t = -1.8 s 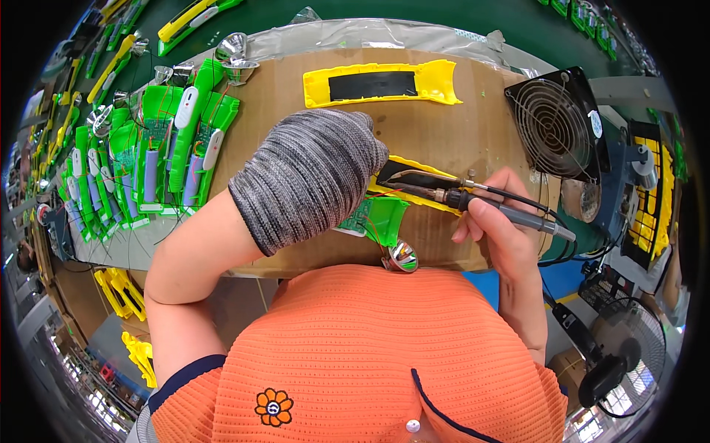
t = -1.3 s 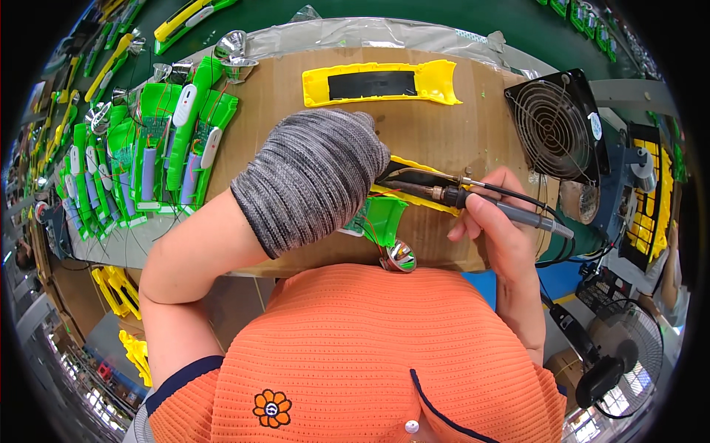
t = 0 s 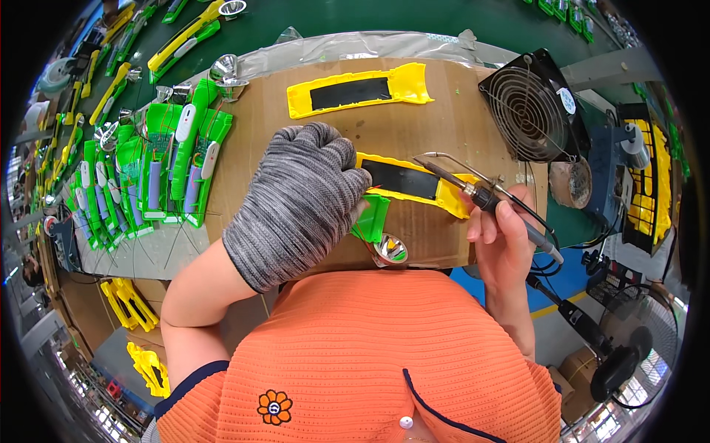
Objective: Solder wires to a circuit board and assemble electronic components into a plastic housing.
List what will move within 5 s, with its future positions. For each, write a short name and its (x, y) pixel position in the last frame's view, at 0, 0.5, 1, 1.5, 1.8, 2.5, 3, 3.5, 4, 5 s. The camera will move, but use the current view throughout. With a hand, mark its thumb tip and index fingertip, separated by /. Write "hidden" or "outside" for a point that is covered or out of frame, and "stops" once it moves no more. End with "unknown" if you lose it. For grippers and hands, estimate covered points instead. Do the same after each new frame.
soldering iron: (488, 202) (509, 207) (494, 209) (490, 208) (491, 208) (505, 205) (497, 177) (504, 199) (480, 231) (452, 255)
yellow housing with black panel: (404, 182) (386, 172) (399, 181) (407, 183) (412, 184) (415, 187) (400, 171) (371, 161) stops
green housing with circuit board: (366, 216) (366, 216) (366, 216) (366, 216) (366, 216) (366, 216) (366, 216) (366, 216) (350, 194) (366, 200)
left hand: (354, 198)/(356, 182) (396, 197)/(399, 183) (388, 187)/(381, 181) unknown
right hand: (502, 204)/(502, 203) (522, 210)/(522, 205) (490, 211)/(501, 203) (485, 210)/(495, 206) (486, 210)/(497, 204) (520, 203)/(519, 208) (513, 180)/(512, 197) (519, 202)/(516, 210) (495, 232)/(495, 231) (452, 256)/(465, 249)

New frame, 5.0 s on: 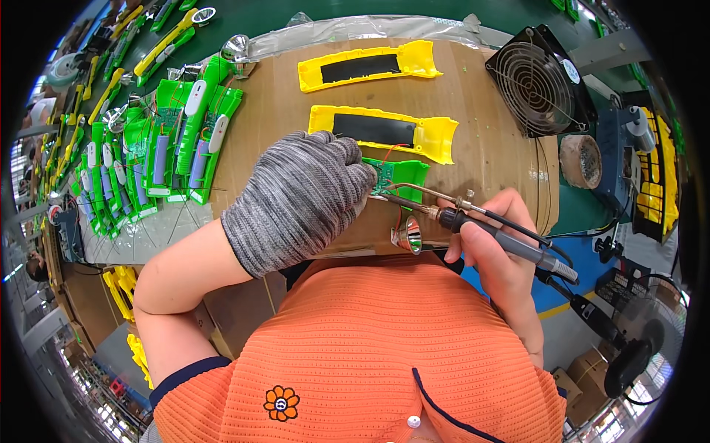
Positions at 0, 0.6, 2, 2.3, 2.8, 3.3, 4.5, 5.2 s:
soldering iron: (468, 226) (468, 224) (519, 184) (521, 190) (522, 193) (528, 229) (467, 223) (457, 219)
yellow housing with black panel: (383, 132) (383, 132) outside (217, 11) stops
green housing with circuit board: (377, 179) (377, 178) outside (222, 18) stops
green housing with circuit board: hidden hidden outside outside outside (353, 169) (370, 171) (371, 174)
left hand: (353, 191)/(360, 179) (357, 192)/(357, 180) (256, 8)/outside outside (191, 6)/outside (325, 192)/(318, 138) (357, 181)/(364, 169) (355, 177)/(359, 165)
right hand: (468, 226)/(482, 221) (468, 223)/(481, 218) (532, 186)/(530, 195) (536, 190)/(532, 200) (534, 194)/(531, 199) (546, 233)/(543, 223) (479, 229)/(488, 222) (461, 221)/(473, 216)

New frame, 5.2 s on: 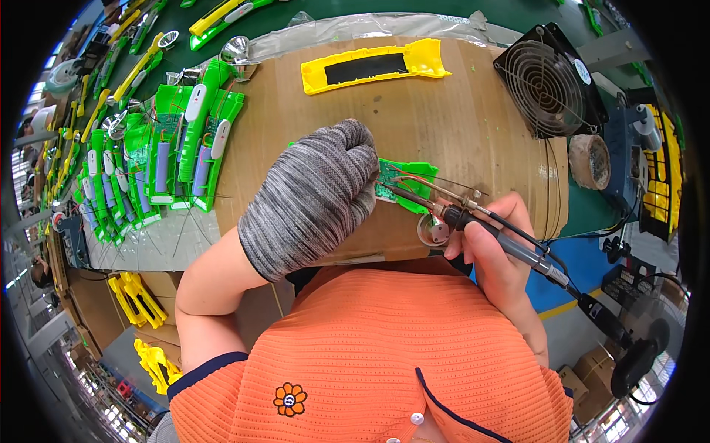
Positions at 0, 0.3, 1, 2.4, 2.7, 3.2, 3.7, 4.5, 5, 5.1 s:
soldering iron: (468, 225) (467, 222) (544, 214) (522, 171) (507, 169) (500, 168) (501, 167) (516, 169) (514, 177) (529, 183)
yellow housing with black panel: (374, 66) (374, 66) (374, 66) (439, 149) (440, 151) (438, 150) (439, 150) (448, 148) (437, 138) (437, 138)
green housing with circuit board: (379, 179) (382, 180) (382, 181) (448, 185) stops
left hand: (363, 182)/(367, 170) (362, 182)/(367, 170) (360, 166)/(367, 150) (373, 139)/(382, 133) (387, 139)/(387, 136) (385, 144)/(380, 141) (384, 145)/(381, 140) (380, 141)/(386, 127) (425, 176)/(433, 163) (431, 167)/(436, 154)
right hand: (472, 226)/(484, 221) (473, 225)/(485, 219) (563, 222)/(559, 221) (532, 170)/(536, 165) (512, 163)/(516, 160) (500, 164)/(505, 162) (500, 160)/(504, 160) (521, 165)/(523, 162) (531, 180)/(528, 183) (543, 185)/(539, 187)

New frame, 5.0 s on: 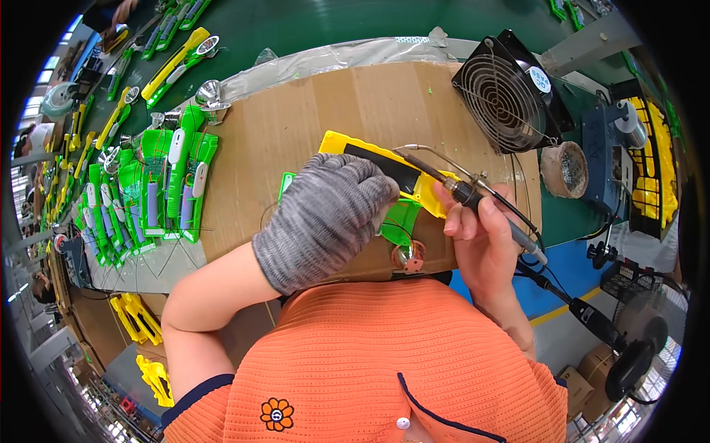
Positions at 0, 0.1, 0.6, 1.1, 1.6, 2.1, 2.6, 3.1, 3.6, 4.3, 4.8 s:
soldering iron: (472, 198) (487, 203) (489, 211) (483, 211) (501, 199) (472, 174) (493, 188) (473, 218) (444, 236) (437, 243) (436, 244)
yellow housing with black panel: (386, 169) (387, 168) (402, 176) (408, 178) (409, 178) (383, 164) (354, 163) stops
green housing with circuit board: (390, 218) (390, 218) (390, 218) (390, 218) (390, 218) (390, 218) (390, 218) (390, 218) (344, 211) stops
left hand: (378, 206)/(385, 193) (385, 196)/(389, 184) (388, 187)/(385, 178) (392, 185)/(388, 175) (392, 181)/(390, 172) (367, 169)/(361, 162) (243, 179)/(261, 162) (299, 228)/(303, 219) (325, 220)/(331, 207) stops
right hand: (488, 200)/(487, 203) (502, 204)/(500, 205) (496, 213)/(502, 208) (485, 213)/(492, 208) (507, 205)/(510, 203) (486, 178)/(484, 176) (506, 194)/(506, 192) (487, 225)/(488, 218) (459, 237)/(463, 228) (441, 249)/(452, 239) (437, 248)/(450, 239)

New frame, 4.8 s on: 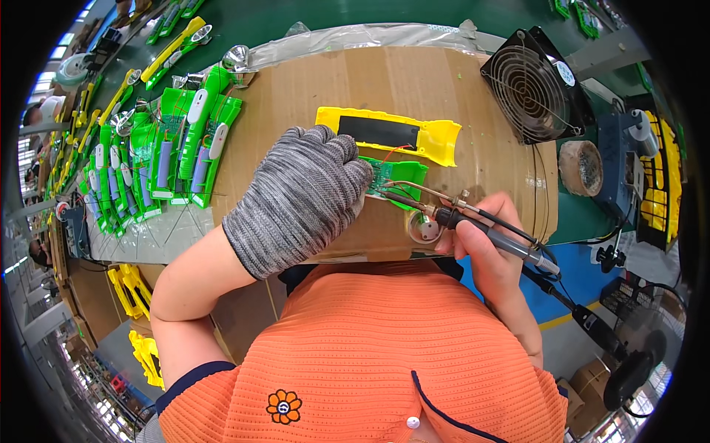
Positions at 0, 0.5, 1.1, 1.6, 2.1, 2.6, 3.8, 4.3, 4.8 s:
soldering iron: (460, 224) (519, 187) (524, 186) (518, 176) (525, 149) (534, 142) (530, 151) (525, 156) (546, 179)
yellow housing with black panel: (387, 134) (392, 133) (366, 82) (225, 11) stops
green housing with circuit board: (375, 178) (370, 178) (371, 108) (209, 32) stops
yellow housing with black panel: hidden hidden hidden hidden (136, 288) (132, 277) (147, 275) (148, 275) (269, 123)
left hand: (349, 190)/(358, 175) (358, 152)/(362, 131) (316, 118)/(343, 60) (183, 44)/(181, 8) (138, 287)/(118, 287) (148, 270)/(119, 277) (159, 266)/(135, 271) (143, 270)/(135, 271) (250, 173)/(236, 52)
right hand: (462, 227)/(475, 220) (531, 191)/(530, 193) (537, 187)/(536, 197) (529, 178)/(530, 187) (540, 160)/(527, 163) (532, 160)/(542, 148) (547, 161)/(542, 160) (534, 162)/(534, 175) (549, 181)/(549, 192)

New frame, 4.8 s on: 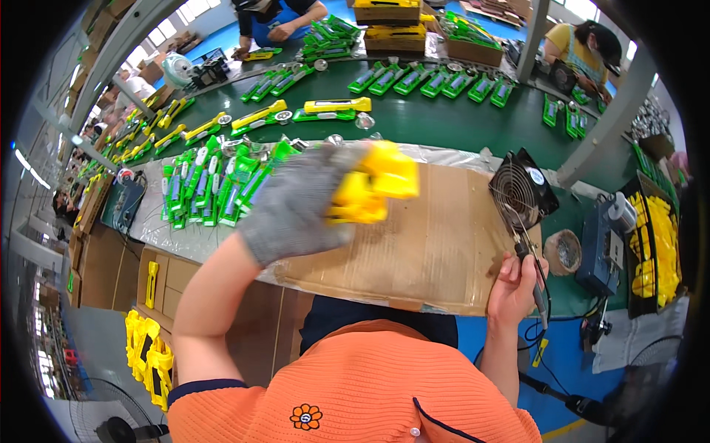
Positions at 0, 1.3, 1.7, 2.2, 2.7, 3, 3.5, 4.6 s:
soldering iron: (526, 255) (516, 250) (516, 253) (517, 253) (513, 249) (516, 255) (517, 262) (487, 305)
yellow housing with black panel: (361, 186) (405, 205) (403, 162) stops
green housing with circuit board: hidden hidden (368, 82) (368, 82) (368, 82) (357, 78) (347, 76) (383, 261)
left hand: (335, 214)/(361, 143) (384, 204)/(402, 180) (383, 160)/(390, 146) (400, 202)/(397, 191) (387, 256)/(392, 248) (362, 80)/(360, 79) (334, 90)/(328, 88) (371, 275)/(385, 264)
right hand: (528, 256)/(529, 265) (523, 253)/(523, 259) (522, 256)/(524, 262) (524, 257)/(526, 263) (519, 253)/(522, 259) (522, 257)/(525, 264) (524, 263)/(526, 270) (496, 308)/(503, 297)

